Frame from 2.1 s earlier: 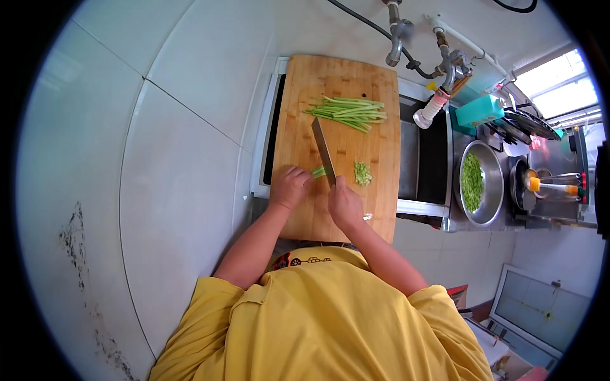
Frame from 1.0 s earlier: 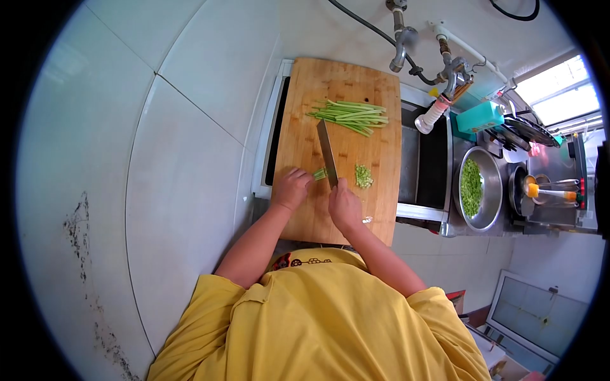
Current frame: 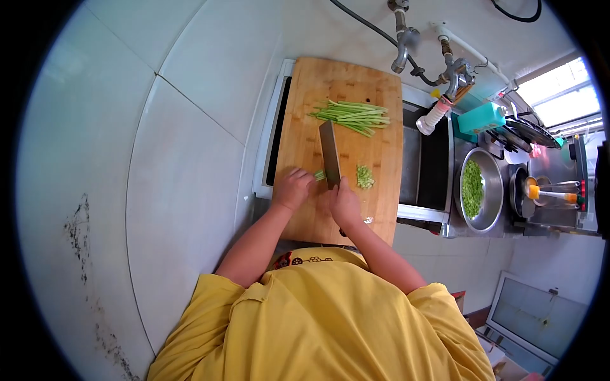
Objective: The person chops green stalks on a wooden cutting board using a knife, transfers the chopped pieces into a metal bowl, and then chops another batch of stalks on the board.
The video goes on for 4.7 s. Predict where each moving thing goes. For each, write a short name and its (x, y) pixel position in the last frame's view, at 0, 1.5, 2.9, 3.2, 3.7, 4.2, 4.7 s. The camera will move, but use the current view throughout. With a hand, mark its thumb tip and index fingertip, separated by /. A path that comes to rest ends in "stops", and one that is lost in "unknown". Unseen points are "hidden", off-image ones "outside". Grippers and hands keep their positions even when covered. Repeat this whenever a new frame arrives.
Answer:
cleaver with black handle: (331, 156) (356, 157) (325, 161) (328, 157) (324, 153) (328, 155) (320, 153)
right hand: (333, 190)/(338, 186) (356, 193)/(361, 189) (329, 197)/(339, 193) (332, 192)/(340, 192) (328, 187)/(337, 186) stops

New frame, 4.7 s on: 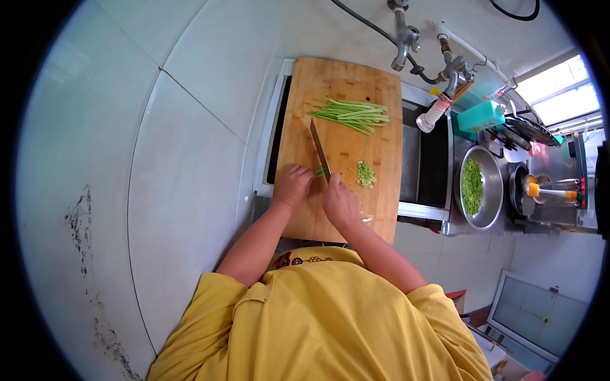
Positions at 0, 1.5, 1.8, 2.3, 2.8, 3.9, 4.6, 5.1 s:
cleaver with black handle: (320, 150) (341, 152) (336, 154) (325, 155) (326, 154) (321, 151) (323, 151) (316, 147)
right hand: (331, 188)/(334, 185) (343, 189)/(349, 183) (343, 191)/(348, 186) (334, 192)/(338, 188) (335, 192)/(340, 187) (332, 189)/(336, 184) (332, 188)/(337, 185) (329, 190)/(332, 181)

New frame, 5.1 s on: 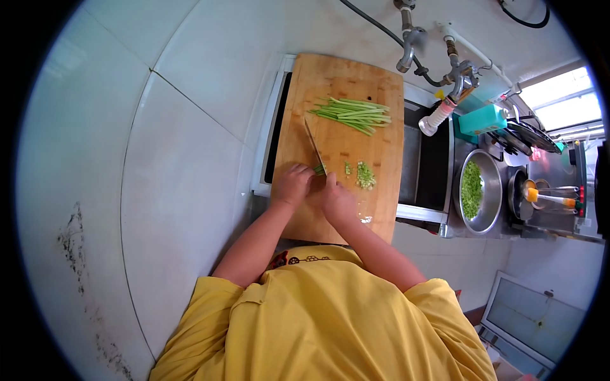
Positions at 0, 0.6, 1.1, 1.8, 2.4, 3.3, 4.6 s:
cleaver with black handle: (315, 147) (319, 151) (318, 148) (317, 151) (349, 152) (323, 155) (319, 152)
right hand: (327, 191)/(332, 182) (328, 188)/(333, 184) (326, 189)/(331, 181) (327, 189)/(332, 186) (349, 185)/(354, 183) (333, 194)/(338, 188) (331, 190)/(335, 186)

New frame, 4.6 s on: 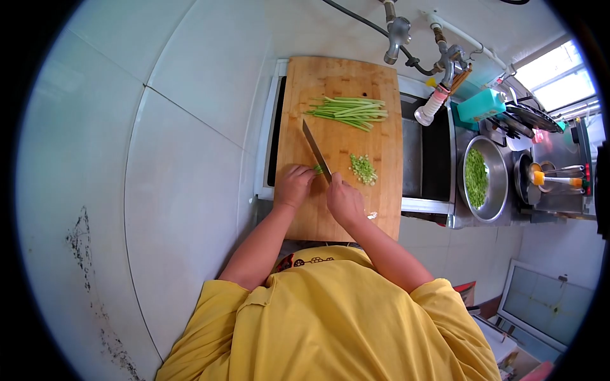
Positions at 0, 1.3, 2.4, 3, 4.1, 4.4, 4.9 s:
cleaver with black handle: (317, 151) (308, 149) (310, 150) (307, 149) (308, 160) (304, 162) (304, 165)
left hand: (312, 177)/(314, 173) (306, 176)/(311, 172) (309, 178)/(308, 175) (306, 182)/(307, 176) (305, 185)/(304, 185) stops
right hand: (332, 188)/(336, 184) (325, 187)/(328, 183) (321, 186)/(326, 182) (320, 184)/(325, 181) (326, 193)/(331, 192) stops

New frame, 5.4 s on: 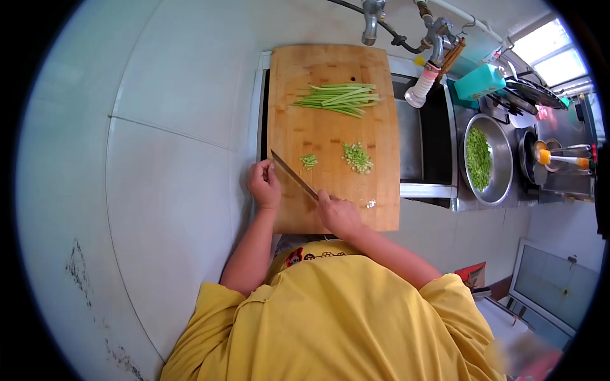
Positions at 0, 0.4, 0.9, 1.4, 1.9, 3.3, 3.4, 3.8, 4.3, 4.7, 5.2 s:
cleaver with black handle: (295, 176) (343, 151) (360, 155) (368, 180) (358, 176) (369, 158) (383, 159) (485, 180) (511, 185) (508, 180) (498, 172)
small pile of chopped green stalks: (357, 158) (357, 158) (357, 158) (362, 154) (361, 152) (360, 154) (376, 154) (487, 175) hidden hidden hidden
left hand: (270, 164)/(270, 162) (292, 165)/(291, 160) (315, 180)/(312, 176) (362, 155)/(348, 145) (316, 133)/(312, 128) (372, 151)/(371, 136) (387, 153)/(388, 139) (491, 179)/(493, 173) (507, 164)/(508, 160) (498, 156)/(499, 155) (484, 137)/(483, 134)
right hand: (322, 206)/(325, 201) (354, 188)/(359, 186) (388, 186)/(393, 180) (404, 180)/(404, 177) (398, 185)/(399, 182) (375, 187)/(370, 192) (386, 190)/(383, 197) (476, 204)/(471, 208) (508, 206)/(503, 210) (505, 204)/(501, 205) (496, 197)/(493, 202)

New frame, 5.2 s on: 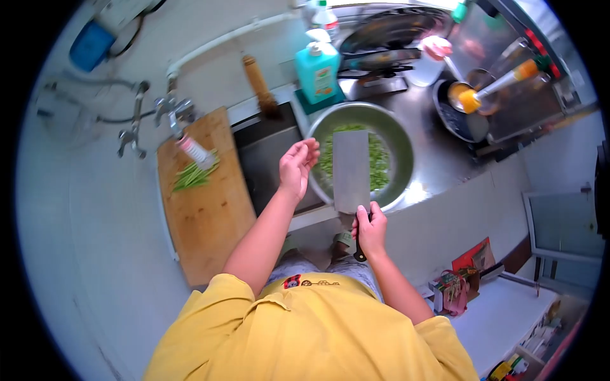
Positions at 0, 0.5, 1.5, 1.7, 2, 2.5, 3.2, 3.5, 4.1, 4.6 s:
cleaver with black handle: (352, 172) (227, 220) (215, 224) (211, 225) (211, 226) (209, 226) (227, 217) (310, 191) (394, 175) (257, 196)
few leftover green stalk bits: hidden hidden (203, 223) (202, 224) (200, 223) (199, 224) (212, 206) (296, 170) hidden hidden
left hand: (303, 146)/(308, 140) (192, 223)/(184, 215) (199, 223)/(195, 218) (201, 226)/(195, 220) (198, 224)/(195, 220) (196, 222)/(194, 220) (192, 208)/(193, 204) (274, 196)/(289, 181) (349, 169)/(355, 162) (208, 207)/(204, 201)
right hand: (359, 206)/(359, 214) (245, 238)/(251, 243) (229, 242)/(235, 246) (226, 243)/(231, 247) (225, 243)/(231, 247) (224, 243)/(228, 247) (243, 238)/(246, 243) (318, 223)/(317, 229) (392, 209)/(394, 214) (270, 229)/(278, 227)

